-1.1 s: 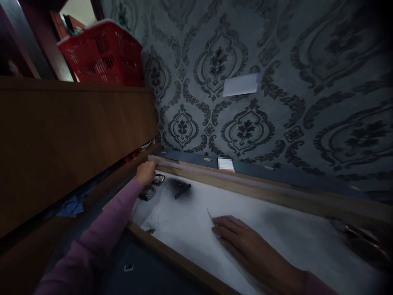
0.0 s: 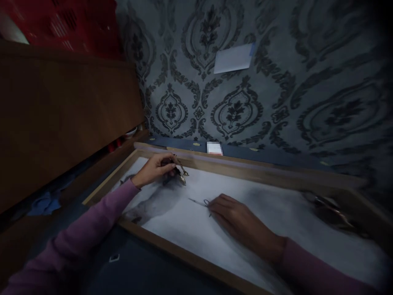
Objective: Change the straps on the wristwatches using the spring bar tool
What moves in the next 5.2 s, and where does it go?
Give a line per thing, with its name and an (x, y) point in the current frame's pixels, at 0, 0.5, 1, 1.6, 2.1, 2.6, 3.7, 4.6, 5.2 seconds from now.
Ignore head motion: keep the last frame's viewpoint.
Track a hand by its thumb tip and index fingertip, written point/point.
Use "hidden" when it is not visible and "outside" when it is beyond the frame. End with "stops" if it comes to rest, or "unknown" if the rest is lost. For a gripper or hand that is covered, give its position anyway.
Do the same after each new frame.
metal spring bar tool: (199, 203) (196, 253) (196, 253) (196, 253) (196, 253) (196, 253) (196, 253) (196, 253) hidden
gold watch case: (183, 179) (208, 200) (212, 202) (218, 194) (215, 197) (214, 198) (216, 206) (208, 202) (209, 203)
black watch strap with gold clasp: (178, 170) (207, 186) (210, 190) (202, 186) (200, 192) (202, 193) (200, 198) (199, 194) (192, 193)
left hand: (178, 165)/(177, 165) (203, 186)/(210, 180) (205, 192)/(210, 187) (202, 189)/(198, 186) (204, 197)/(204, 199) (210, 200)/(210, 202) (205, 201)/(203, 206) (198, 194)/(199, 195) (198, 193)/(198, 194)
right hand: (211, 209)/(209, 218) (215, 206)/(213, 201) (211, 204)/(211, 203) (216, 193)/(216, 196) (213, 200)/(212, 199) (212, 201)/(214, 199) (211, 204)/(213, 207) (212, 204)/(208, 201) (201, 254)/(185, 252)

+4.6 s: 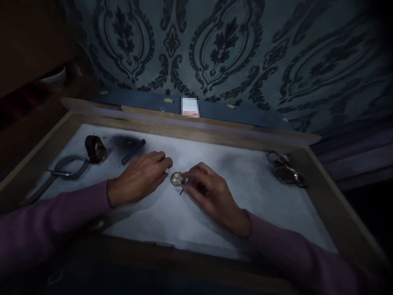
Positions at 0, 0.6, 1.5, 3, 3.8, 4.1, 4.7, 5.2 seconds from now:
metal spring bar tool: (161, 244) hidden hidden (236, 186) (238, 183) (236, 187) (240, 185) (242, 181)
black watch strap with gold clasp: (166, 170) (158, 172) (147, 173) stops
right hand: (181, 187)/(176, 183) (166, 249)/(148, 250) (176, 238)/(170, 233) (244, 197)/(241, 198) (238, 191)/(229, 176) (236, 192)/(227, 170) (242, 191)/(231, 166) (241, 190)/(238, 170)

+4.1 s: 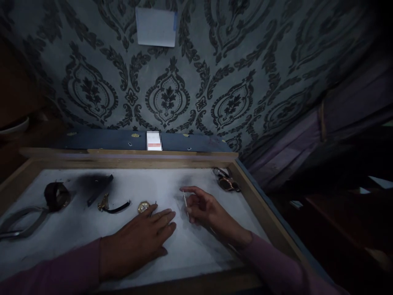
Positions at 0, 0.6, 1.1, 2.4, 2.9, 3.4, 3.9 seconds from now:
metal spring bar tool: (186, 204) (186, 202) (187, 198) (180, 220) (177, 216) stops
left hand: (168, 250)/(176, 228) (168, 249)/(175, 229) (168, 247)/(174, 230) (163, 234)/(170, 213) (163, 235)/(169, 213) (163, 236)/(169, 214) (160, 231)/(169, 215)
right hand: (184, 208)/(180, 191) (185, 207)/(180, 188) (185, 206)/(185, 189) (182, 218)/(184, 225) (178, 215)/(181, 223) stops

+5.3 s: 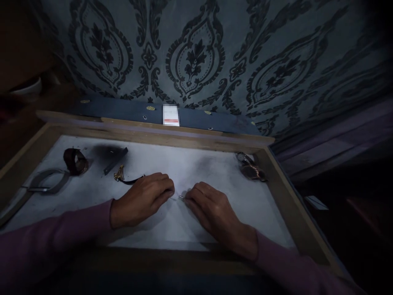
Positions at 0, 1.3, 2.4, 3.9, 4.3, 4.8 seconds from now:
metal spring bar tool: (183, 198) (180, 196) (179, 204) (177, 166) (175, 175) (179, 177)
left hand: (173, 191)/(171, 199) (175, 195)/(177, 204) (170, 202)/(172, 211) (138, 183)/(134, 182) (140, 180)/(141, 183) (161, 188)/(163, 184)
right hand: (187, 196)/(186, 204) (187, 197)/(186, 205) (186, 202)/(185, 213) (173, 163)/(177, 169) (171, 169)/(175, 177) (174, 169)/(176, 178)

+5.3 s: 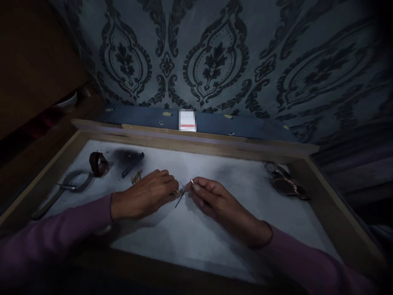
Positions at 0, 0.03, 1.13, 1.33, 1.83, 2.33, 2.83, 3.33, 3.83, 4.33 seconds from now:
metal spring bar tool: (193, 183) (194, 182) (190, 191) (189, 192) (189, 195) (190, 191) (192, 189) (189, 191) (188, 194) (193, 192)
left hand: (176, 195)/(174, 197) (177, 192)/(175, 195) (182, 187)/(180, 195) (182, 190)/(181, 197) (180, 194)/(178, 202) (183, 193)/(182, 199) (182, 186)/(181, 196) (184, 192)/(181, 198) (182, 191)/(177, 196) (181, 182)/(175, 188)
right hand: (189, 182)/(187, 191) (190, 182)/(188, 191) (189, 192)/(177, 198) (188, 193)/(176, 198) (188, 197)/(176, 200) (190, 190)/(179, 200) (190, 189)/(180, 197) (190, 193)/(180, 195) (187, 195)/(179, 200) (182, 194)/(189, 201)

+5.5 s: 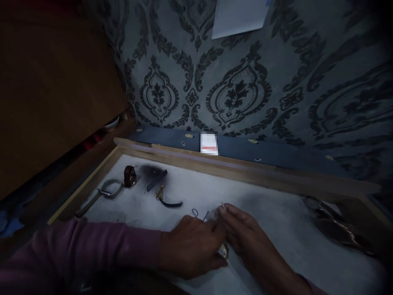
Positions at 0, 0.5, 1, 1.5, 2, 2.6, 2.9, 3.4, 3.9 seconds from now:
metal spring bar tool: (223, 207) (219, 209) (217, 216) (220, 216) (223, 216) (221, 216) (221, 216) (220, 217) (217, 215)
gold watch case: (223, 251) (208, 220) (210, 218) (210, 217) (213, 214) (210, 213) (211, 214) (208, 216) (209, 217)
black watch strap with gold clasp: (168, 203) (168, 203) (168, 203) (168, 203) (168, 203) (168, 203) (168, 203) (182, 203) (188, 200)
left hand: (229, 269)/(223, 239) (217, 227)/(207, 228) (219, 224)/(203, 220) (212, 211)/(204, 218) (220, 219)/(207, 219) (216, 216)/(204, 214) (182, 187)/(178, 192) (182, 205)/(180, 209) (199, 209)/(198, 213)
right hand: (216, 205)/(219, 217) (212, 209)/(212, 223) (208, 216)/(209, 227) (210, 210)/(212, 224) (209, 217)/(214, 226) (209, 216)/(209, 227) (211, 207)/(211, 223) (208, 211)/(208, 227) (208, 213)/(205, 224)

